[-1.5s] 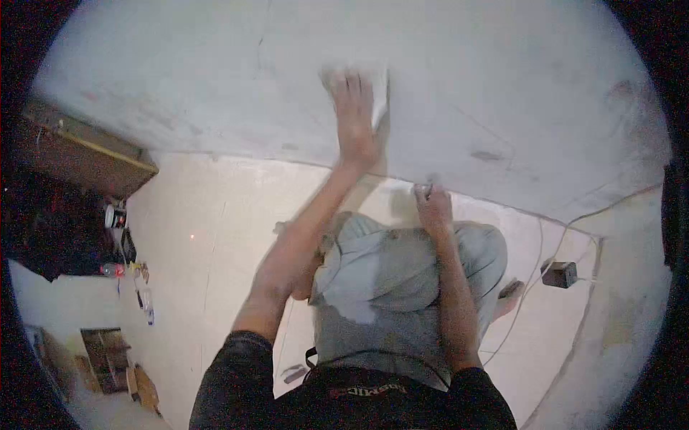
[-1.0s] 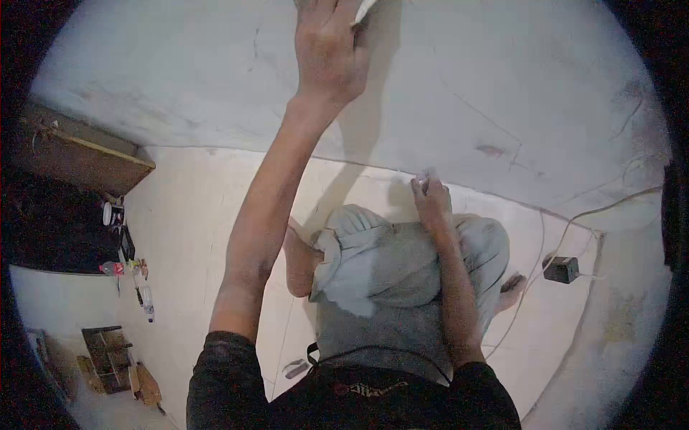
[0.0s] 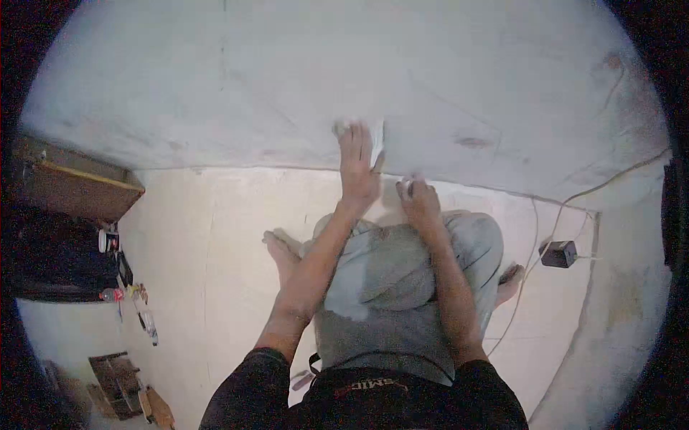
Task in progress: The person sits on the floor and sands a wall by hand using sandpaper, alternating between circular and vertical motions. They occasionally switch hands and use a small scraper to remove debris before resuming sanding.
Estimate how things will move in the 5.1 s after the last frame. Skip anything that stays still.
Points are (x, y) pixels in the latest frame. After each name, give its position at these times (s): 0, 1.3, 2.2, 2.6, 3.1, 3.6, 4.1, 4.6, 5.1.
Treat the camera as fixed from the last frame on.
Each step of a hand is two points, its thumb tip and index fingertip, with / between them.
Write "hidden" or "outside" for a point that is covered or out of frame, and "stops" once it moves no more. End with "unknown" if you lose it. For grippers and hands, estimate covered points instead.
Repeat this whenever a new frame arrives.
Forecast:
folded whitish sandpaper sheet: (364, 138) (357, 131) (323, 71) (328, 129) (274, 84) (256, 88) (231, 70) (198, 25) (220, 2)
left hand: (384, 146)/(362, 116) (374, 145)/(358, 112) (355, 91)/(322, 56) (346, 130)/(320, 108) (305, 86)/(271, 66) (285, 94)/(253, 74) (270, 77)/(234, 59) (256, 42)/(213, 16) (274, 25)/outside
right hand: (400, 182)/(411, 174) (389, 218)/(397, 204) (386, 215)/(393, 200) stops

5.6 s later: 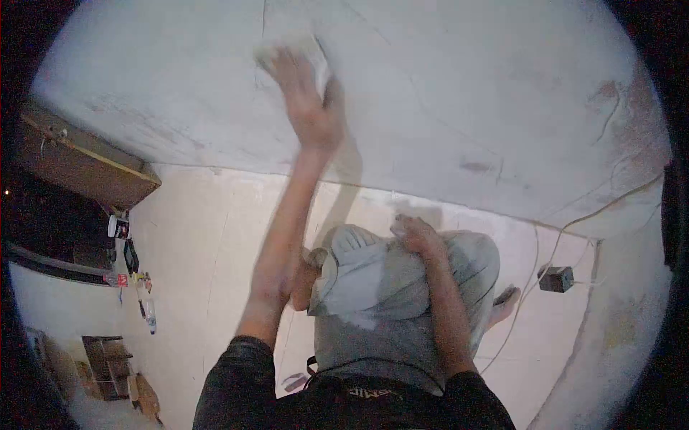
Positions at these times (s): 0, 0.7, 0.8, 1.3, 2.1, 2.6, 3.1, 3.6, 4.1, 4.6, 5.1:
folded whitish sandpaper sheet: (295, 60) hidden hidden hidden (257, 23) (273, 17) (290, 11) (346, 111) (361, 140) (345, 83) (375, 42)
left hand: (335, 78)/(301, 47) (317, 16)/outside (312, 10)/outside (313, 35)/outside (309, 42)/(272, 8) outside (333, 43)/(306, 4) (363, 122)/(342, 87) (370, 149)/(359, 118) (369, 100)/(348, 68) (378, 59)/(378, 9)

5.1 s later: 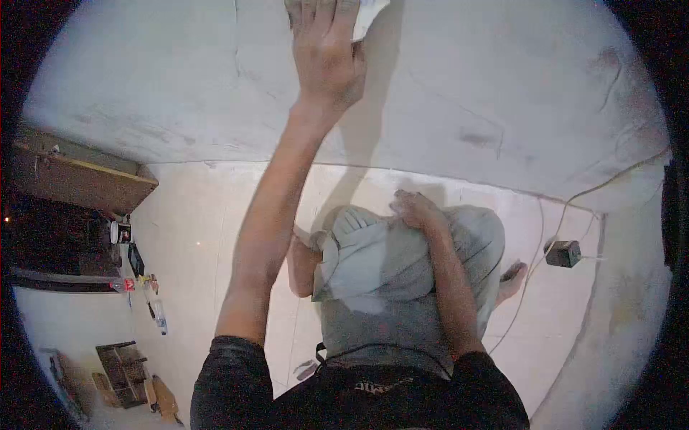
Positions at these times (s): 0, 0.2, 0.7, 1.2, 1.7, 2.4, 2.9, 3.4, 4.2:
folded whitish sandpaper sheet: (355, 13) (387, 127) (387, 59) (441, 72) (402, 126) (272, 132) (540, 164) (295, 151) (354, 139)
left hand: (361, 31)/outside (388, 131)/(388, 101) (398, 83)/(388, 43) (441, 109)/(439, 64) (401, 143)/(413, 112) (269, 140)/(288, 123) (536, 171)/(558, 152) (285, 157)/(303, 136) (348, 151)/(364, 125)
right hand: (392, 206)/(399, 191) (396, 209)/(400, 195) (393, 206)/(401, 191) (393, 208)/(396, 197) (389, 208)/(392, 195) (392, 205)/(396, 192) (409, 207)/(409, 191) (395, 199)/(401, 189) (403, 205)/(408, 194)

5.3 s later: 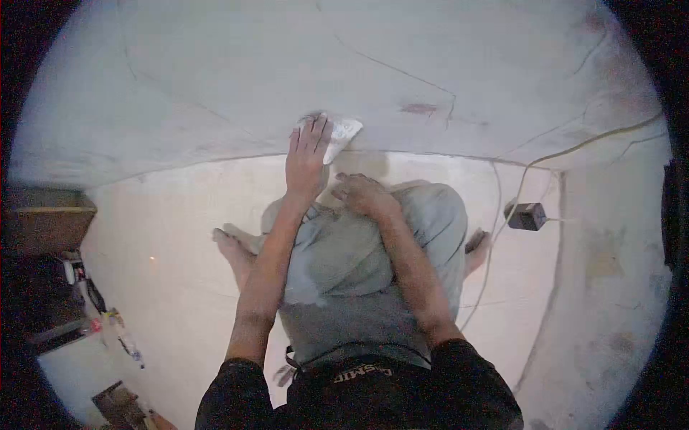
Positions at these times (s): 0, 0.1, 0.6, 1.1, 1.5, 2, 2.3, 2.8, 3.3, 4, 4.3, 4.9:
folded whitish sandpaper sheet: (331, 133) (337, 131) (295, 105) (257, 120) (266, 119) (256, 118) (276, 116) (276, 108) (282, 114) (302, 119) stops
left hand: (325, 151)/(332, 117) (329, 151)/(330, 116) (307, 126)/(282, 96) (276, 129)/(248, 110) (287, 124)/(260, 110) (287, 112)/(255, 103) (300, 114)/(270, 100) (301, 111)/(271, 94) (304, 117)/(279, 99) (319, 123)/(294, 106) (310, 121)/(286, 103) (311, 132)/(296, 118)
right hand: (338, 190)/(338, 178) (340, 191)/(339, 180) (340, 189)/(343, 182) (330, 183)/(335, 172) (340, 190)/(342, 181) (336, 188)/(340, 179) (338, 184)/(339, 174) (348, 179)/(343, 166) (352, 184)/(345, 167) (350, 194)/(350, 185) (345, 197)/(345, 185) (356, 189)/(354, 179)

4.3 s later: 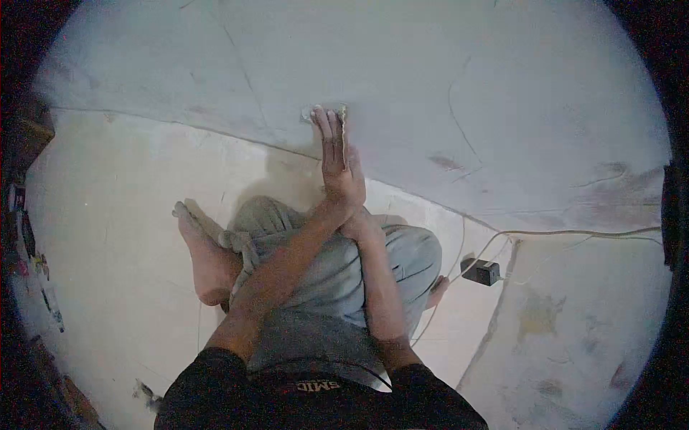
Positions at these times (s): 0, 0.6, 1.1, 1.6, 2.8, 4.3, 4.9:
folded whitish sandpaper sheet: (329, 125) (320, 120) (319, 121) (320, 120) (301, 113) (328, 120) (296, 113)
left hand: (346, 134)/(326, 103) (328, 142)/(314, 119) (340, 134)/(318, 111) (337, 134)/(315, 115) (336, 132)/(313, 109) (352, 136)/(322, 105) (332, 145)/(315, 126)
right hand: (328, 216)/(329, 203) (336, 209)/(336, 198) (334, 211)/(338, 200) (336, 209)/(338, 197) (332, 211)/(335, 197) (334, 201)/(334, 190) (339, 208)/(341, 195)

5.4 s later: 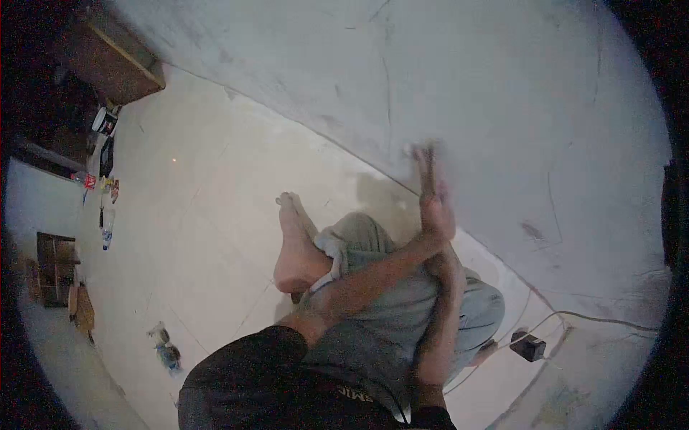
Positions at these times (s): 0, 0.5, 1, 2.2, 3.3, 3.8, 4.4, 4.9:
folded whitish sandpaper sheet: (424, 161) (434, 168) (443, 169) (428, 162) (419, 150) (420, 150) (443, 173) (421, 164)
left hand: (436, 184)/(423, 165) (451, 183)/(437, 162) (458, 186)/(446, 154) (454, 188)/(442, 161) (438, 177)/(426, 160) (449, 177)/(434, 158) (454, 188)/(442, 168) (440, 188)/(428, 166)
right hand: (431, 249)/(441, 238) (428, 249)/(433, 235) (428, 253)/(435, 239) (423, 250)/(427, 234) (425, 251)/(431, 242) (422, 252)/(428, 241) (423, 249)/(430, 240) (415, 246)/(419, 232)

